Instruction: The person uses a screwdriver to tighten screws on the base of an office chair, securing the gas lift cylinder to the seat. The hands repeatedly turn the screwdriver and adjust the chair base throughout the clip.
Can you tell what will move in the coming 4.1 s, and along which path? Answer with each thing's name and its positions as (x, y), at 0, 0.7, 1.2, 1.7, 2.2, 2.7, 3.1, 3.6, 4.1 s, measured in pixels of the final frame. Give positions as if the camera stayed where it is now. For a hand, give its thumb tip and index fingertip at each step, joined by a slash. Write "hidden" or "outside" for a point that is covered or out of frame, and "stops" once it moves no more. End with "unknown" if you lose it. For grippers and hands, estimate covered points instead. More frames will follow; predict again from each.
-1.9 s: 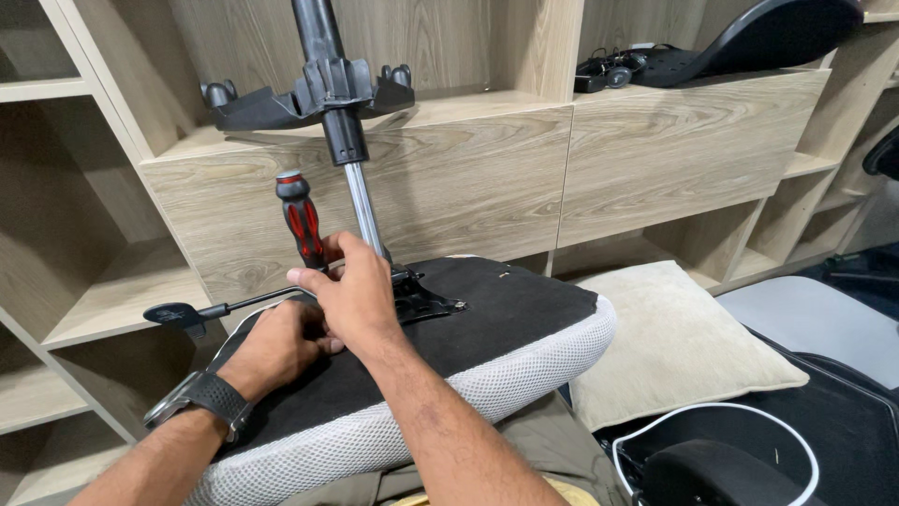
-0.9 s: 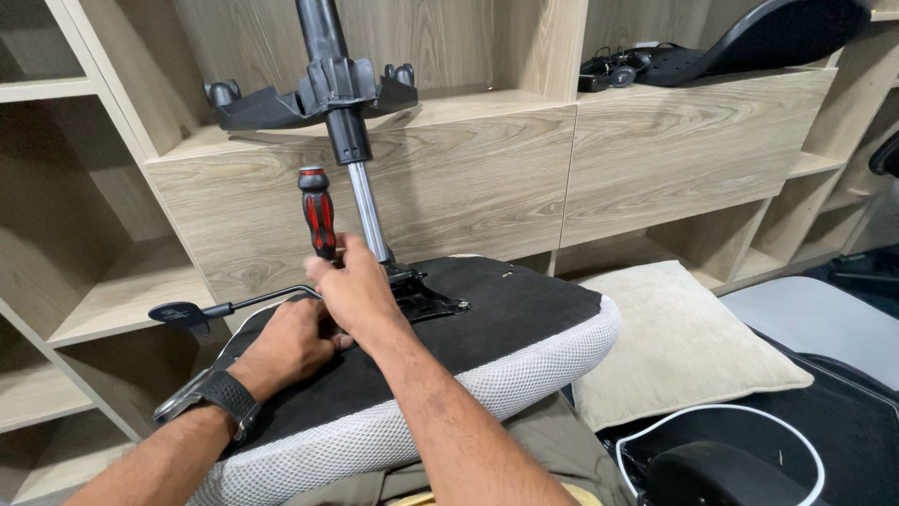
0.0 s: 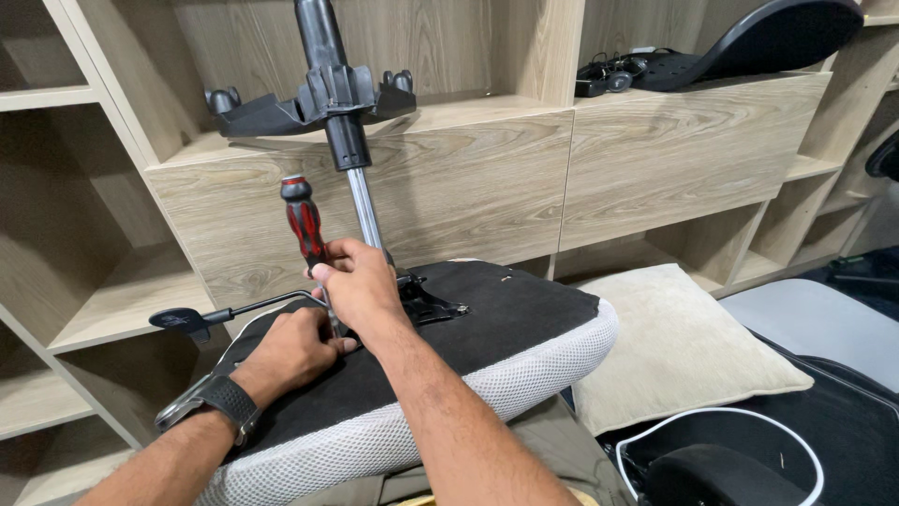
red and black screwdriver: (313, 250) (314, 250) (327, 248) (317, 249) (321, 248) (314, 251) (323, 247) (343, 248) (314, 252)
left hand: (351, 344)/(327, 340) (342, 343)/(335, 330) (343, 346)/(332, 337) (336, 346)/(328, 336) (348, 342)/(337, 331) (348, 341)/(327, 335) (346, 344)/(332, 335) (347, 348)/(327, 349) (291, 253)/(317, 238)
right hand: (319, 268)/(317, 254) (308, 265)/(322, 253) (327, 259)/(323, 257) (331, 262)/(304, 268) (306, 260)/(321, 258) (319, 260)/(316, 260) (304, 261)/(323, 257) (333, 261)/(342, 250) (307, 277)/(324, 255)

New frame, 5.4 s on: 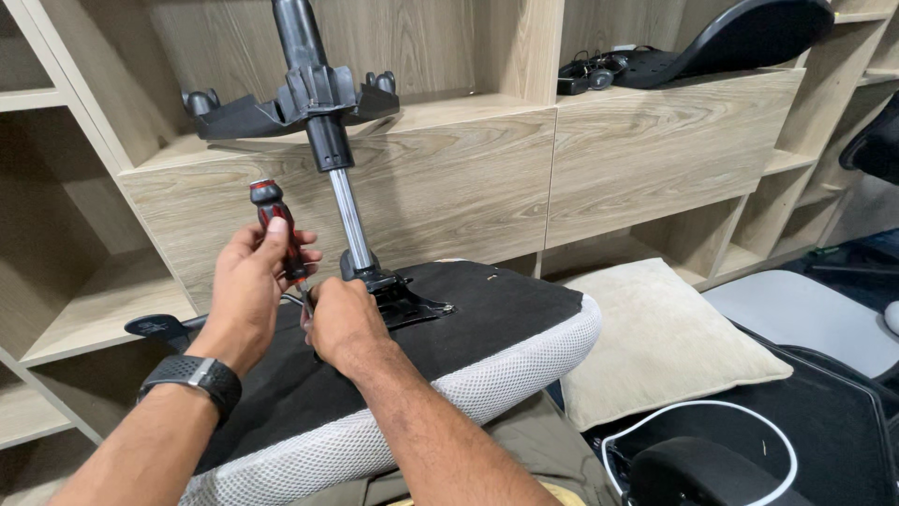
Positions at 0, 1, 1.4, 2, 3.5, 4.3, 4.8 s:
left hand: (274, 222)/(292, 225) (151, 250)/(163, 239) (232, 216)/(257, 213) (309, 233)/(273, 220) (293, 240)/(305, 221) (301, 250)/(279, 238) (300, 245)/(299, 226)

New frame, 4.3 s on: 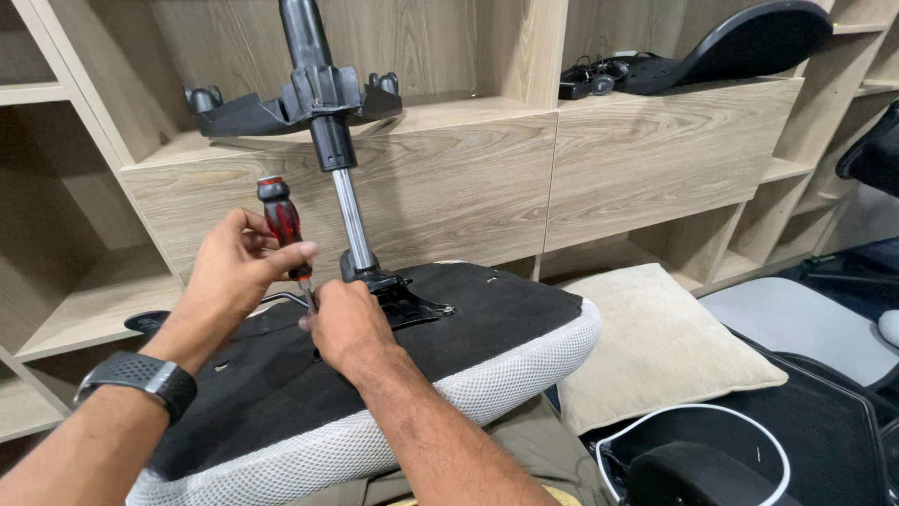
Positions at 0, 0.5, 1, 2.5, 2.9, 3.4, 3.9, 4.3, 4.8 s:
left hand: (300, 249)/(278, 237) (300, 244)/(298, 225) (301, 241)/(306, 218) (303, 264)/(299, 260) (304, 269)/(305, 273) (301, 265)/(314, 262) (310, 272)/(310, 274) (311, 275)/(290, 290) (305, 277)/(297, 278)

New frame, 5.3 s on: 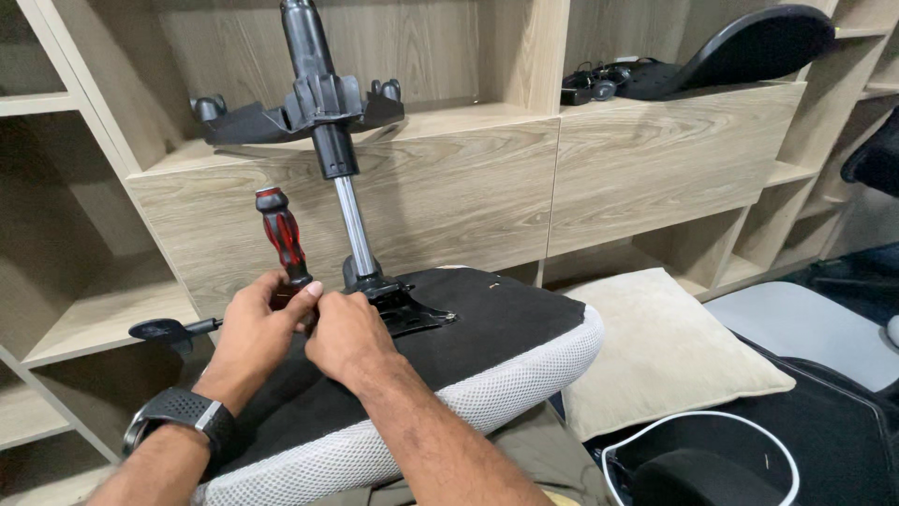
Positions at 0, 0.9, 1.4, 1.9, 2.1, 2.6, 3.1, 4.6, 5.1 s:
red and black screwdriver: (294, 263) (294, 265) (289, 264) (310, 260) (310, 262) (307, 263) (314, 257) (306, 259) (297, 264)
left hand: (316, 287)/(307, 296) (316, 355)/(305, 337) (328, 356)/(319, 334) (327, 356)/(317, 341) (327, 353)/(310, 338) (311, 353)/(307, 332) (320, 356)/(317, 337) (315, 354)/(315, 336) (325, 357)/(308, 340)
right hand: (313, 331)/(317, 319) (285, 286)/(304, 266) (287, 288)/(304, 272) (308, 278)/(307, 278) (293, 284)/(310, 278) (301, 304)/(318, 278) (307, 311)/(327, 278) (306, 316)/(318, 287) (304, 310)/(308, 280)

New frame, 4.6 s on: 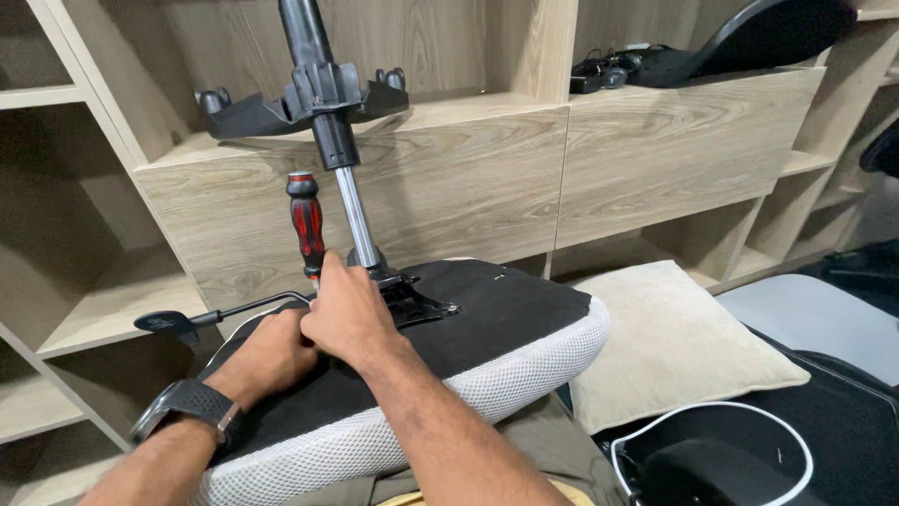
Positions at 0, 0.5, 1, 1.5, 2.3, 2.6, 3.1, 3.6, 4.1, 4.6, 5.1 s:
red and black screwdriver: (312, 250) (303, 254) (309, 254) (310, 253) (302, 256) (296, 259) (301, 257) (404, 257) (362, 300) (366, 314) (370, 328)
left hand: (322, 344)/(322, 327) (332, 348)/(315, 331) (331, 348)/(312, 336) (329, 354)/(324, 342) (295, 286)/(303, 261) (293, 285)/(304, 273) (298, 302)/(306, 283) (329, 358)/(322, 342) (336, 290)/(357, 313) (352, 301)/(372, 312) (361, 312)/(377, 329)
right hand: (313, 307)/(324, 278) (310, 300)/(314, 271) (316, 303)/(321, 284) (310, 303)/(321, 279) (313, 296)/(316, 272) (314, 302)/(318, 274) (277, 267)/(315, 239) (379, 256)/(400, 246) (354, 311)/(357, 281) (357, 342)/(363, 299) (367, 340)/(393, 303)

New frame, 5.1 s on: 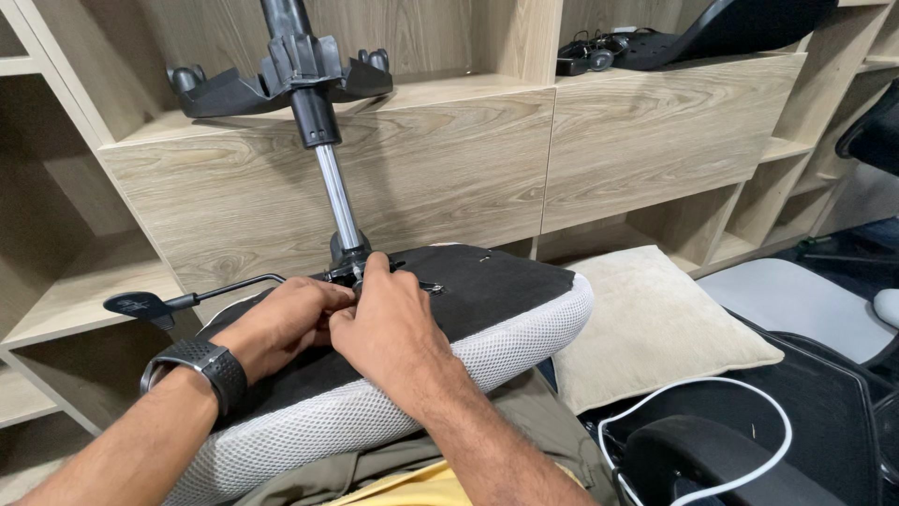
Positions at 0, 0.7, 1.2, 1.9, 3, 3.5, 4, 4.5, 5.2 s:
red and black screwdriver: (351, 306) (346, 310) (334, 252) (357, 234) (357, 255) (346, 246) (352, 251) (350, 259) (336, 266)
left hand: (343, 292)/(359, 309) (338, 288)/(357, 299) (337, 293)/(342, 288) (335, 286)/(340, 263) (368, 279)/(379, 278) (358, 280)/(348, 276) (360, 289)/(355, 283) (365, 288)/(369, 271) (359, 302)/(360, 290)
right hand: (348, 318)/(375, 281) (336, 331)/(344, 293) (319, 260)/(335, 241) (342, 233)/(353, 214) (331, 264)/(354, 233) (328, 255)/(348, 225) (331, 264)/(348, 239) (327, 269)/(357, 243) (327, 280)/(327, 251)

